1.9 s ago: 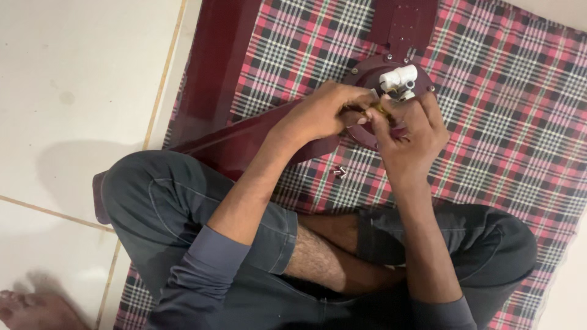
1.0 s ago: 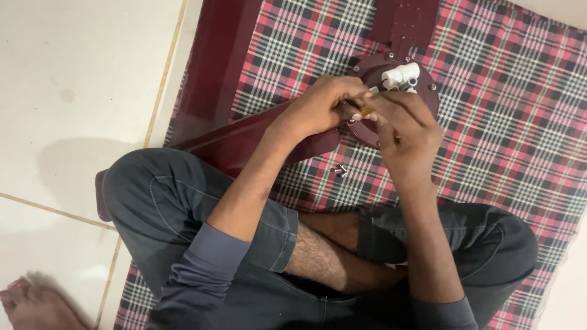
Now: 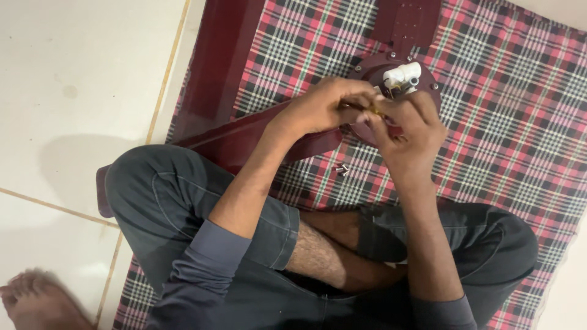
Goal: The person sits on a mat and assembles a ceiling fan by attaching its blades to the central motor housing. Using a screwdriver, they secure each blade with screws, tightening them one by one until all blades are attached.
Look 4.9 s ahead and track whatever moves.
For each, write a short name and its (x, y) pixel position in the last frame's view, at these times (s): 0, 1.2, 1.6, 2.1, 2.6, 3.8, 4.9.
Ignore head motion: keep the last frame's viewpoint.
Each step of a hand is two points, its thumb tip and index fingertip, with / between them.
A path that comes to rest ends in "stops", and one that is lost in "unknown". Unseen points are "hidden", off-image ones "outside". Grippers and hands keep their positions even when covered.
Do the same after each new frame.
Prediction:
left hand: (369, 120)/(383, 101) (372, 124)/(381, 104) (363, 118)/(376, 106) (346, 112)/(369, 101) (364, 120)/(385, 107) (360, 122)/(378, 109) (364, 122)/(375, 115)
right hand: (369, 111)/(381, 98) (367, 115)/(383, 103) (370, 118)/(373, 106) (376, 120)/(374, 104) (363, 117)/(384, 103) (364, 116)/(381, 105) (365, 116)/(374, 109)

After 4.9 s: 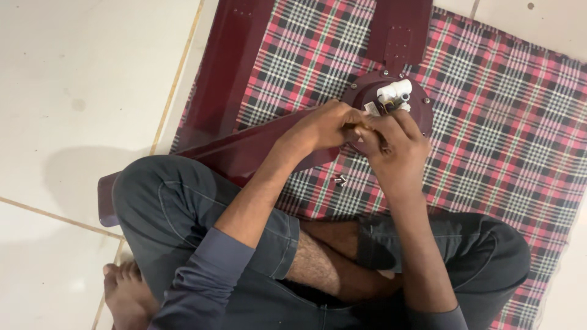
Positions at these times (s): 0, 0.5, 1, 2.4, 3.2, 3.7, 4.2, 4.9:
left hand: (359, 134)/(370, 127) (359, 136)/(359, 130) (351, 135)/(356, 133) (353, 135)/(353, 133) (344, 133)/(361, 128) (356, 134)/(358, 130) (344, 128)/(349, 127) (343, 132)/(350, 132)
right hand: (361, 128)/(370, 122) (358, 128)/(357, 115) (347, 131)/(366, 124) (359, 126)/(359, 118) (369, 138)/(365, 117) (372, 105)/(357, 131) (363, 98)/(366, 133) (385, 108)/(359, 129)

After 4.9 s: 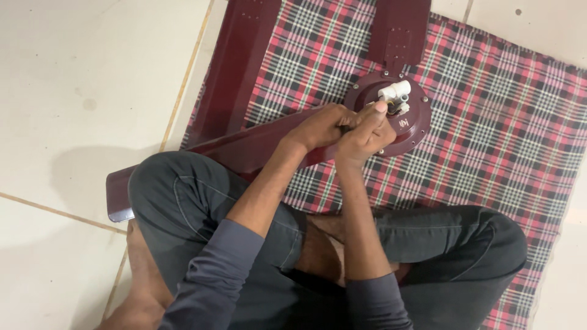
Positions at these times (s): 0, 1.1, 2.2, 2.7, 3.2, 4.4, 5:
yellow-handled screwdriver: hidden hidden hidden (378, 125) (370, 114) (364, 123) (363, 113)
left hand: (343, 131)/(350, 131) (361, 140)/(376, 87) (354, 87)/(376, 96) (360, 126)/(364, 116) (358, 125)/(367, 100) (354, 122)/(366, 94) (359, 125)/(374, 85)
right hand: (384, 106)/(360, 126) (366, 95)/(365, 122) (378, 94)/(359, 117) (375, 135)/(371, 117) (361, 116)/(358, 101) (370, 115)/(359, 118) (358, 109)/(354, 114)

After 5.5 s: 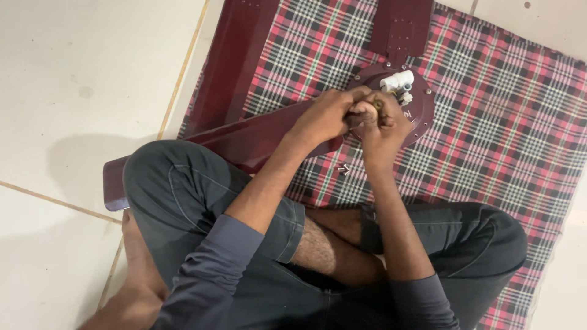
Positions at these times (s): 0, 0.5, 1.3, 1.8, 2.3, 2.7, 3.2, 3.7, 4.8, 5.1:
yellow-handled screwdriver: (375, 107) (367, 110) (366, 105) (365, 105) (366, 109) (366, 113) (368, 161) hidden (346, 148) (346, 144)
left hand: (363, 120)/(370, 98) (364, 122)/(370, 99) (354, 121)/(364, 99) (353, 126)/(361, 105) (346, 127)/(371, 105) (356, 118)/(372, 98) (335, 122)/(327, 92) (333, 132)/(324, 96) stops
right hand: (364, 107)/(364, 101) (373, 102)/(362, 96) (356, 103)/(364, 92) (349, 106)/(364, 99) (350, 106)/(366, 107) (368, 117)/(364, 102) (358, 167)/(350, 156) (344, 165)/(347, 158) (342, 150)/(343, 138) (342, 146)/(341, 133)

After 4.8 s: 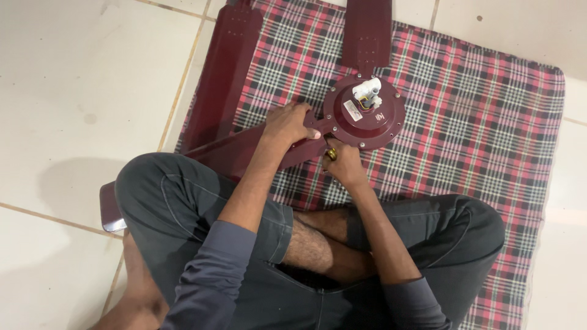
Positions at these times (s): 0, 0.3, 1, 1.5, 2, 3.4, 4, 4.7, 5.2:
yellow-handled screwdriver: (331, 154) (331, 151) (333, 154) (359, 155) (398, 128) (395, 167) (388, 166) hidden hidden
left hand: (318, 139)/(307, 107) (319, 139)/(308, 108) (333, 146)/(318, 112) (332, 140)/(320, 114) (331, 140)/(321, 122) stops
right hand: (328, 156)/(328, 146) (328, 153)/(326, 141) (329, 158)/(330, 150) (357, 161)/(351, 157) (392, 126)/(396, 105) (397, 114)/(390, 133) (400, 116)/(391, 133) (385, 134)/(396, 130) (418, 125)/(417, 122)

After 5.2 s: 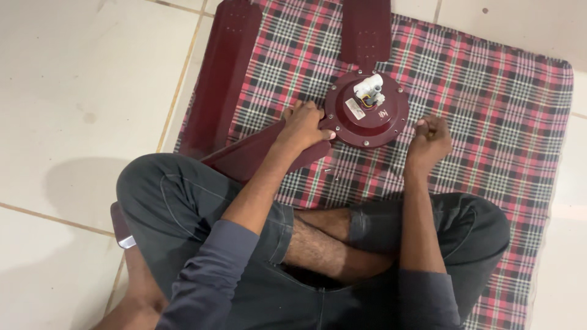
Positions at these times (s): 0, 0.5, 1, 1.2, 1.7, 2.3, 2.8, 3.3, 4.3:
yellow-handled screwdriver: hidden hidden (382, 145) (382, 145) (381, 145) (379, 145) (370, 129) (358, 109) (347, 106)
left hand: (332, 138)/(322, 119) (331, 137)/(321, 120) (331, 136)/(320, 123) (331, 138)/(319, 123) (330, 138)/(320, 124) (324, 134)/(320, 121) (329, 133)/(323, 102) (331, 119)/(334, 110) (331, 122)/(333, 113)
right hand: (422, 124)/(421, 120) (340, 120)/(338, 112) (337, 117)/(335, 116) (333, 116)/(330, 113) (332, 118)/(330, 115) (327, 117)/(333, 115) (337, 128)/(339, 117) (366, 103)/(367, 94) (347, 103)/(346, 86)

